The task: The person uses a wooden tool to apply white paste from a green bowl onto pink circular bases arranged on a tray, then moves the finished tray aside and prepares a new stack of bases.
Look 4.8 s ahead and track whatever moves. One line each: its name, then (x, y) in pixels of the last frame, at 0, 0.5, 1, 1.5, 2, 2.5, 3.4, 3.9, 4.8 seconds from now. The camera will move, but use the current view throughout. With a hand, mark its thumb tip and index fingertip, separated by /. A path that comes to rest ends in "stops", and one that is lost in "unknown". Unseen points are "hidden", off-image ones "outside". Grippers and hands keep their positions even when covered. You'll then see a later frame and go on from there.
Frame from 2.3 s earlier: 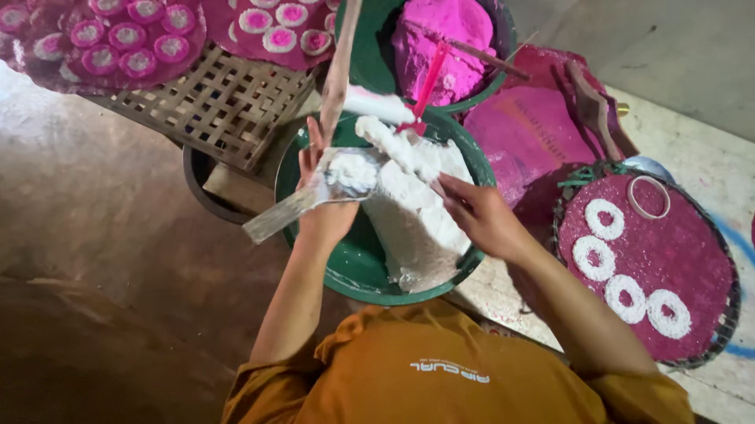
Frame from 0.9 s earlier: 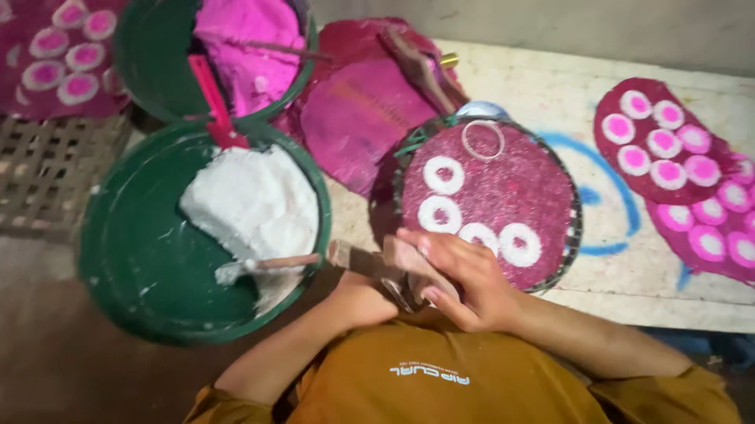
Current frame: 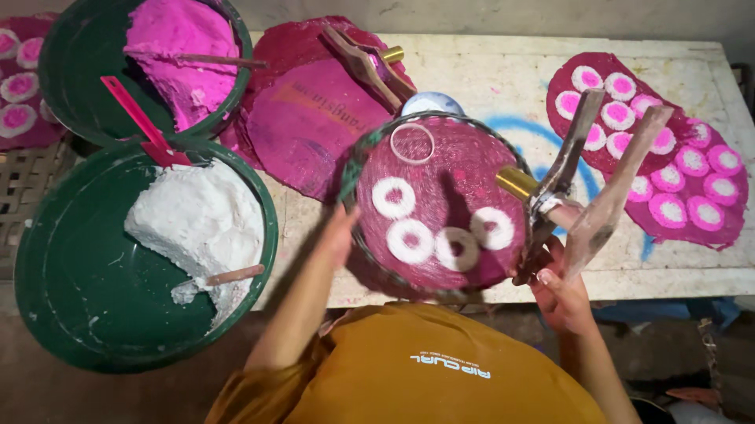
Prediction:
wooden dough press with brass nozzle (white dough): (566, 206) (529, 211) (502, 202) (406, 164) (377, 160) (387, 149) (552, 175) (626, 225) (617, 239)
thin white ring mold: (412, 143) (388, 170) (386, 183) (374, 190) (374, 190) (374, 190) (386, 193) (398, 183) (452, 202)
left hand: (359, 209)/(354, 196) (380, 202)/(383, 190) (384, 190)/(372, 151) (317, 116)/(331, 92) (291, 123)/(306, 115) (309, 109)/(324, 106) (387, 225)/(390, 160) (387, 217)/(401, 150) (458, 212)/(466, 167)
right hand: (543, 276)/(532, 238) (509, 281)/(504, 240) (511, 270)/(487, 232) (454, 161)/(448, 203) (413, 158)/(432, 206) (414, 155)/(434, 179) (600, 210)/(530, 210) (661, 273)/(581, 255) (654, 288)/(586, 255)

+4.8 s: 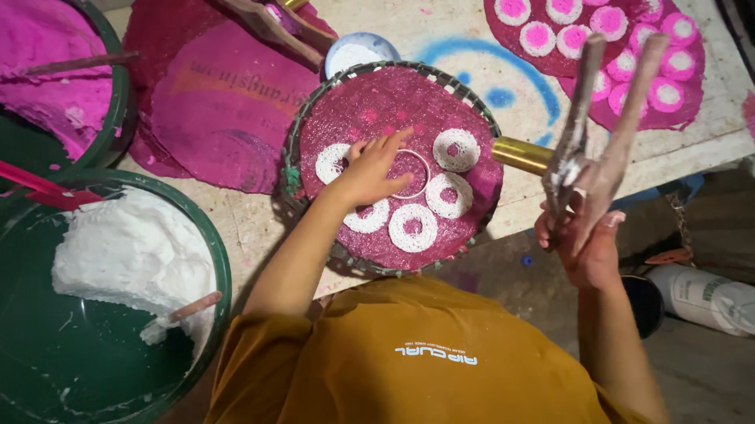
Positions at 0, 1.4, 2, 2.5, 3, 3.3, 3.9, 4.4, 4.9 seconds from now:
wooden dough press with brass nozzle (white dough): (584, 171) (403, 146) (556, 151) (624, 183) (418, 281) (328, 413) outside outside outside
wooden spatula coated in white paste: (184, 313) (184, 313) (184, 313) (184, 313) (184, 313) (184, 313) (169, 308) (156, 304) (83, 341)
thin white ring mold: (405, 173) (405, 182) (411, 178) (414, 119) (389, 125) stops
left hand: (415, 179)/(412, 126) (292, 104)/(326, 118) (418, 204)/(397, 137) (426, 155)/(407, 77) (484, 296)/(475, 308) (325, 388)/(343, 364) outside outside outside
right hand: (628, 219)/(556, 193) (436, 156)/(443, 164) (601, 174)/(555, 200) (652, 234)/(588, 222) (486, 325)/(483, 262) outside/(373, 365) (43, 261)/(11, 279) (188, 308)/(155, 301) (58, 361)/(85, 344)

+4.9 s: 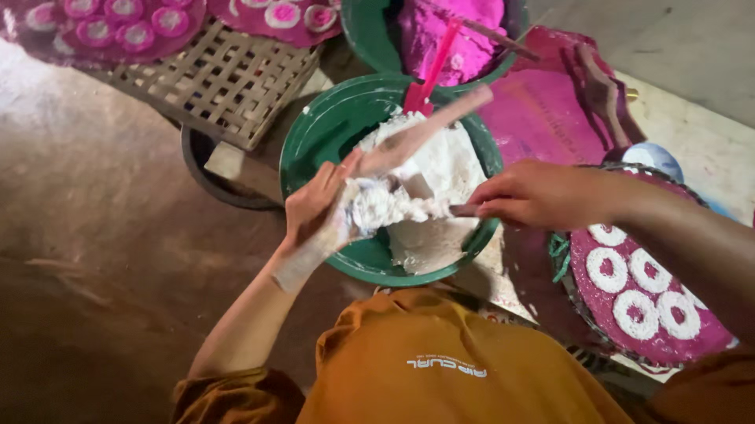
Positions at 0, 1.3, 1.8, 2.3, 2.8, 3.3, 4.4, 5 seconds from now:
wooden dough press with brass nozzle (white dough): (360, 200) (352, 135) (379, 196) (349, 155) (323, 147) (359, 135) (624, 343) (708, 328)
wooden spatula coated in white paste: (431, 210) (398, 188) (415, 205) (406, 168) (416, 161) (408, 151) (406, 247) (406, 247)
left hand: (359, 194)/(354, 146) (365, 142)/(340, 96) (395, 211)/(395, 184) (382, 175)/(372, 141) (354, 154)/(339, 124) (367, 146)/(352, 112) (592, 343)/(586, 321) (662, 291)/(643, 280)
right hand: (477, 215)/(468, 215) (436, 214)/(430, 195) (439, 225)/(425, 201) (460, 193)/(452, 173) (475, 194)/(464, 161) (436, 180)/(427, 163) (742, 413)/outside outside/(728, 363)

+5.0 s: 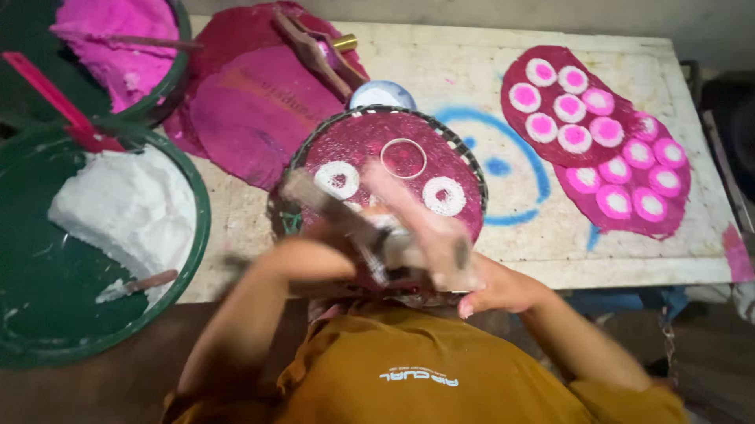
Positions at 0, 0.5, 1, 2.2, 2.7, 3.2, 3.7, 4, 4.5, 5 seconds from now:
wooden dough press with brass nozzle (white dough): (395, 236) (492, 183) (431, 157) (400, 182) (351, 180) (330, 171) (335, 159) (339, 175) (447, 180) (485, 194)
thin white ring mold: (403, 158) (403, 158) (403, 158) (333, 196) (317, 194) (317, 194) (317, 194) (317, 194) (330, 193) (342, 237)
round woven tray with pink mesh liner: (385, 198) (389, 199) (362, 207) (366, 200) stops
left hand: (358, 219)/(357, 213) (303, 150)/(312, 144) (261, 195)/(262, 186) (347, 195)/(314, 145) (263, 136)/(276, 117) (248, 129)/(260, 125) (253, 111)/(270, 109) (262, 125)/(277, 126) (355, 224)/(322, 165) (357, 267)/(334, 208)
right hand: (467, 316)/(422, 258) (489, 254)/(479, 216) (425, 230)/(418, 191) (425, 239)/(410, 206) (408, 187)/(415, 235) (367, 180)/(385, 225) (364, 171)/(380, 196) (379, 187)/(397, 224) (490, 209)/(451, 210) (530, 233)/(477, 228)

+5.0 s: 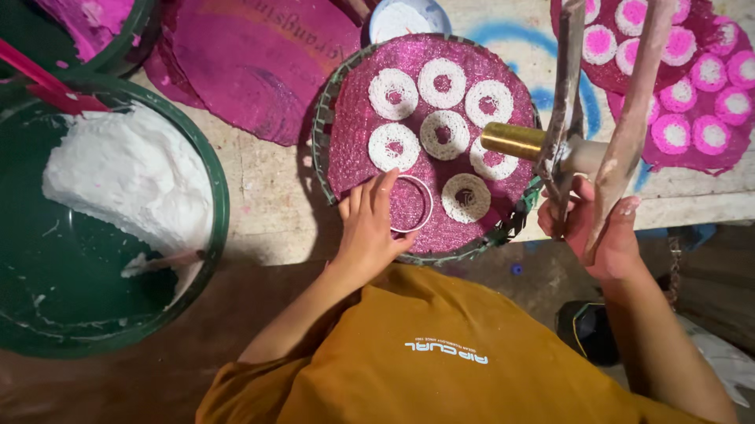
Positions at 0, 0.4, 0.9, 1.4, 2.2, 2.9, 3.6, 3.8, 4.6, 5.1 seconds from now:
wooden dough press with brass nozzle (white dough): (580, 153) (532, 164) (430, 182) (428, 177) (510, 157) (535, 156) (391, 189) (352, 174) (330, 167) (391, 149)
thin white ring mold: (406, 204) (410, 202) (407, 207) (407, 207) (407, 207) (347, 195) (343, 206) stops
left hand: (416, 232)/(394, 169) (429, 224)/(387, 162) (300, 135)/(335, 143) (321, 139)/(341, 147) (424, 212)/(383, 172) (371, 214)/(322, 177) (307, 181)/(312, 132) (237, 139)/(266, 145) (231, 132)/(253, 147) (294, 129)/(307, 117)
right hand: (645, 206)/(559, 190) (601, 204)/(527, 193) (482, 182)/(504, 221) (466, 184)/(476, 186) (571, 175)/(556, 213) (600, 185)/(535, 193) (454, 178)/(465, 221) (396, 165)/(435, 198) (368, 169)/(386, 170) (438, 142)/(459, 163)

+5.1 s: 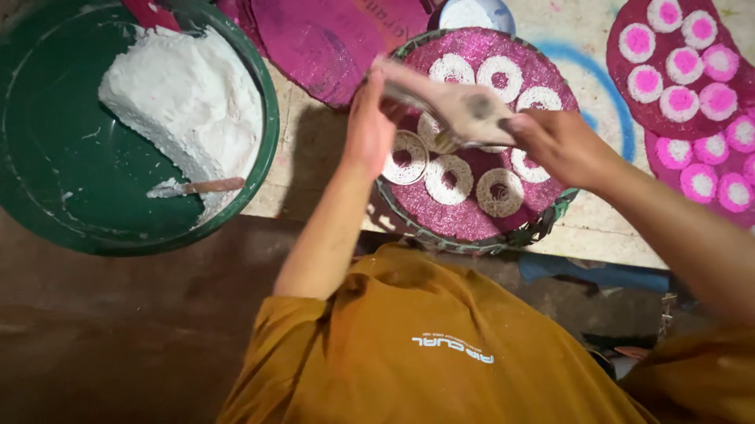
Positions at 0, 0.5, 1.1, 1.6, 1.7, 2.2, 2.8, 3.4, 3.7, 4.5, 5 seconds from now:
wooden dough press with brass nozzle (white dough): (466, 114) (560, 108) (354, 9) (338, 21) stops
wooden dough press with brass nozzle (pink dough): hidden outside outside outside outside (440, 97) (438, 109) (491, 79) (490, 82) (504, 34) (559, 18)
thin white ring mold: (402, 158) (401, 153) (318, 171) (312, 166) (308, 166) (315, 167) stops
left hand: (379, 73)/(388, 68) (415, 186)/(373, 123) (340, 188)/(298, 143) (330, 173)/(319, 145) (333, 166)/(323, 138) (313, 13)/(378, 2) (331, 47)/(364, 67) (404, 9)/(419, 30) (399, 16)/(416, 39) outside outside
right hand: (513, 117)/(521, 146) (603, 137)/(553, 162) (346, 41)/(359, 29) outside outside (497, 130)/(483, 182) (472, 148)/(466, 158) (526, 122)/(527, 151) (514, 122)/(507, 143) (522, 83)/(517, 110) (582, 60)/(571, 100)

